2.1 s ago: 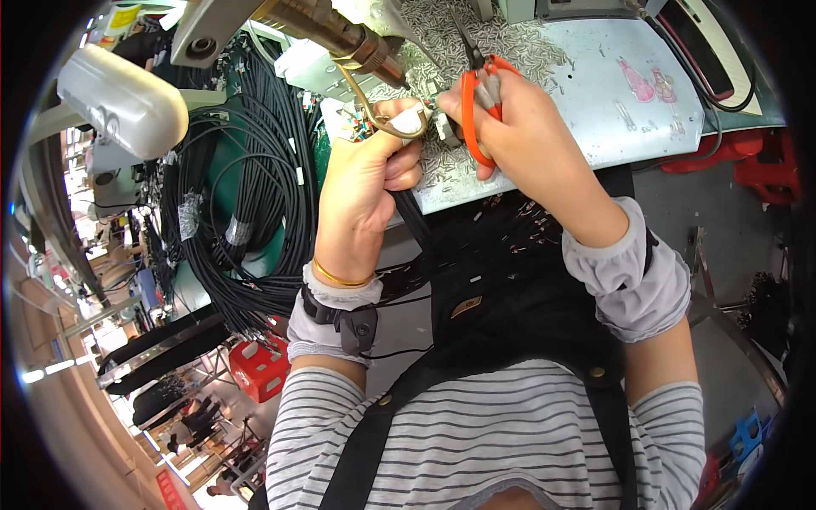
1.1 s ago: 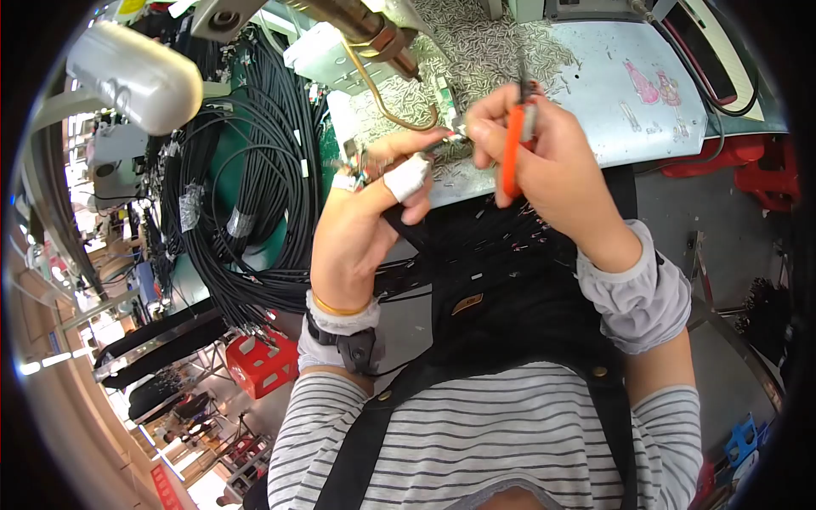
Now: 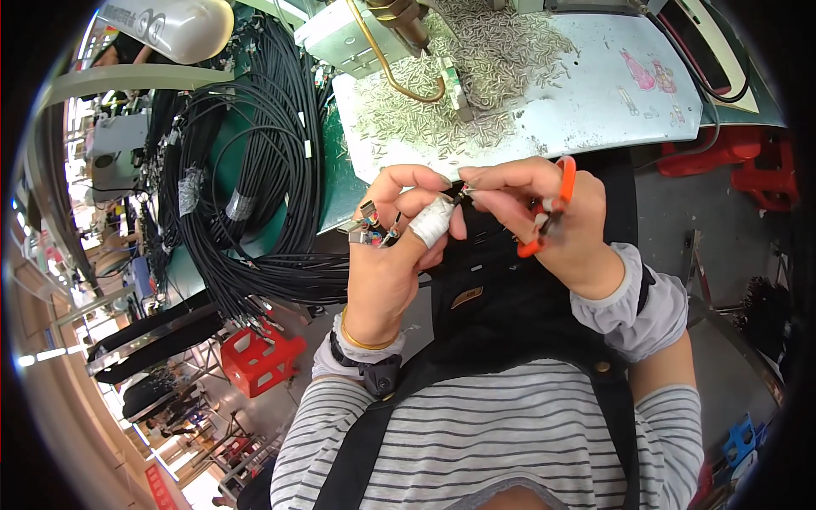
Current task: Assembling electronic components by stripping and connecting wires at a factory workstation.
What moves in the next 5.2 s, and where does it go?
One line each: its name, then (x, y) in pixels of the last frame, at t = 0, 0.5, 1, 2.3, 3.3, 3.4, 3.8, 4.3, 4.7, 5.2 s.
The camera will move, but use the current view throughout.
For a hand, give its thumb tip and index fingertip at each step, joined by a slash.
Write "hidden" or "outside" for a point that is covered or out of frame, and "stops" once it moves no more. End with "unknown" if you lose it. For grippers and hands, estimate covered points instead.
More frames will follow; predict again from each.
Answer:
orange-handled scissors: (548, 217) (527, 228) (499, 223) (484, 68) (519, 167) (530, 162) (526, 255) (524, 255) (543, 248) (504, 217)
bunch of black cables with connectors: (405, 236) (411, 238) (403, 234) (412, 175) (418, 218) (416, 225) (408, 225) (414, 223) (408, 222) (403, 216)
left hand: (447, 208)/(441, 179) (459, 212)/(452, 189) (450, 202)/(440, 183) (419, 94)/(415, 86) (467, 199)/(469, 177) (457, 210)/(462, 186) (452, 203)/(447, 182) (465, 210)/(458, 184) (464, 208)/(456, 184) (454, 195)/(449, 173)
right hand: (486, 200)/(482, 181) (488, 189)/(486, 180) (477, 233)/(513, 230) (468, 78)/(465, 84) (478, 190)/(483, 178) (480, 189)/(476, 166) (496, 189)/(481, 175) (499, 212)/(487, 196) (498, 197)/(505, 181) (485, 236)/(516, 225)

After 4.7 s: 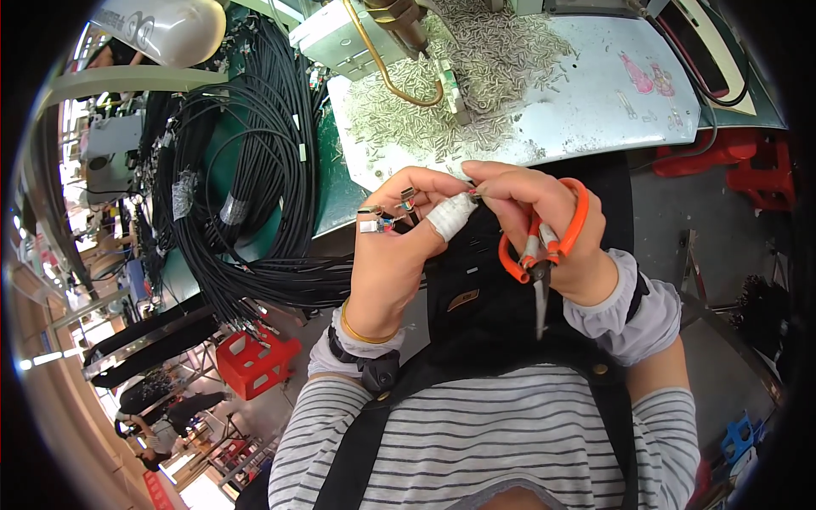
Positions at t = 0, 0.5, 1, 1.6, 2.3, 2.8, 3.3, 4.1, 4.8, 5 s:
orange-handled scissors: (541, 252) (500, 220) (500, 78) (484, 71) (488, 204) (519, 256) (505, 240) (493, 219) (486, 73) (487, 71)
bunch of black cables with connectors: (405, 227) (400, 221) (422, 180) (408, 178) (421, 219) (397, 226) (427, 234) (397, 223) (408, 180) (405, 179)
left hand: (461, 213)/(454, 189) (452, 199)/(447, 178) (422, 98)/(426, 83) (417, 99)/(408, 95) (448, 185)/(455, 164) (446, 195)/(435, 182) (441, 203)/(445, 188) (447, 191)/(439, 170) (418, 98)/(417, 88) (415, 102)/(414, 92)
right hand: (495, 201)/(503, 186) (482, 239)/(513, 229) (475, 82)/(481, 98) (455, 84)/(464, 91) (489, 153)/(499, 141) (492, 189)/(481, 167) (484, 194)/(483, 178) (465, 236)/(494, 241) (458, 81)/(462, 90) (457, 82)/(461, 91)

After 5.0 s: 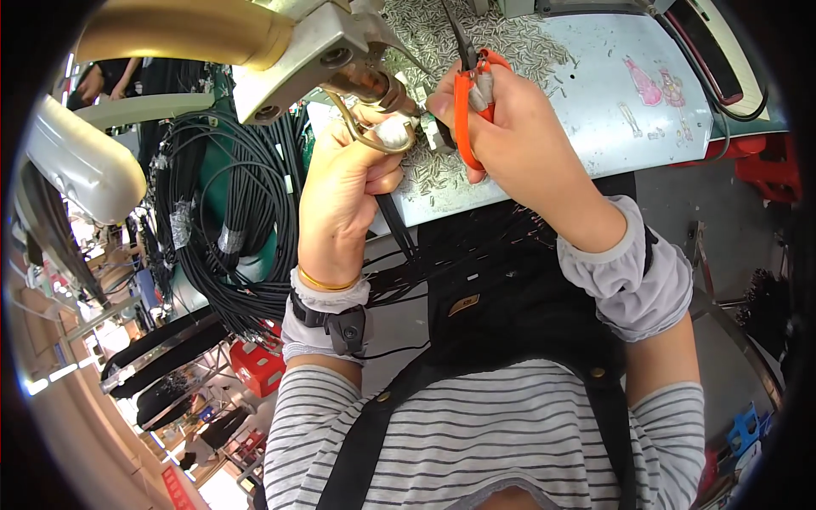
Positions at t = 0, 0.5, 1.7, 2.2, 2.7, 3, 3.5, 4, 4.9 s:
orange-handled scissors: (473, 87) (503, 120) (523, 288) (523, 285) (524, 271) (519, 291) (499, 258) (538, 185) (470, 83)
bunch of black cables with connectors: (389, 213) (385, 229) (394, 288) (397, 282) (406, 282) (402, 281) (391, 284) (388, 233) (388, 208)
left hand: (396, 127)/(393, 116) (397, 157)/(407, 142) (413, 254)/(416, 212) (424, 255)/(437, 226) (444, 259)/(433, 232) (445, 261)/(434, 238) (433, 259)/(424, 238) (399, 151)/(401, 137) (398, 122)/(397, 112)
right hand: (439, 104)/(446, 110) (454, 130)/(458, 136) (472, 235)/(457, 232) (474, 230)/(462, 229) (478, 238)/(469, 230) (479, 243)/(470, 235) (469, 274)/(497, 249) (475, 179)/(489, 205) (438, 98)/(447, 107)

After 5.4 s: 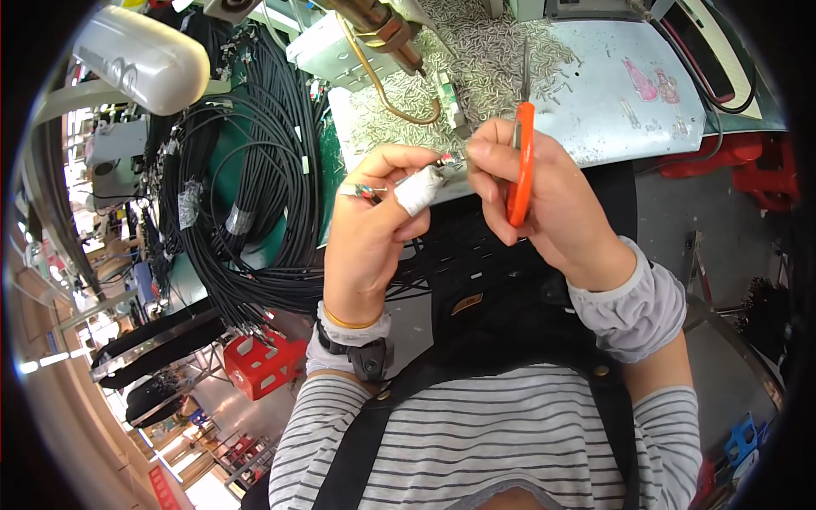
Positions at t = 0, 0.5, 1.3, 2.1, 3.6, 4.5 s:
orange-handled scissors: (523, 140) (489, 217) (551, 230) (554, 229) (483, 81) (528, 173)
bunch of black cables with connectors: (405, 223) (437, 248) (418, 239) (424, 237) (403, 188) (407, 250)
left hand: (418, 172)/(431, 160) (487, 213)/(494, 193) (450, 229)/(447, 201) (458, 218)/(451, 197) (417, 108)/(415, 109) (416, 223)/(432, 191)
right hand: (477, 143)/(484, 167) (467, 225)/(477, 202) (489, 210)/(486, 196) (492, 207)/(496, 199) (457, 95)/(459, 97) (484, 175)/(480, 205)

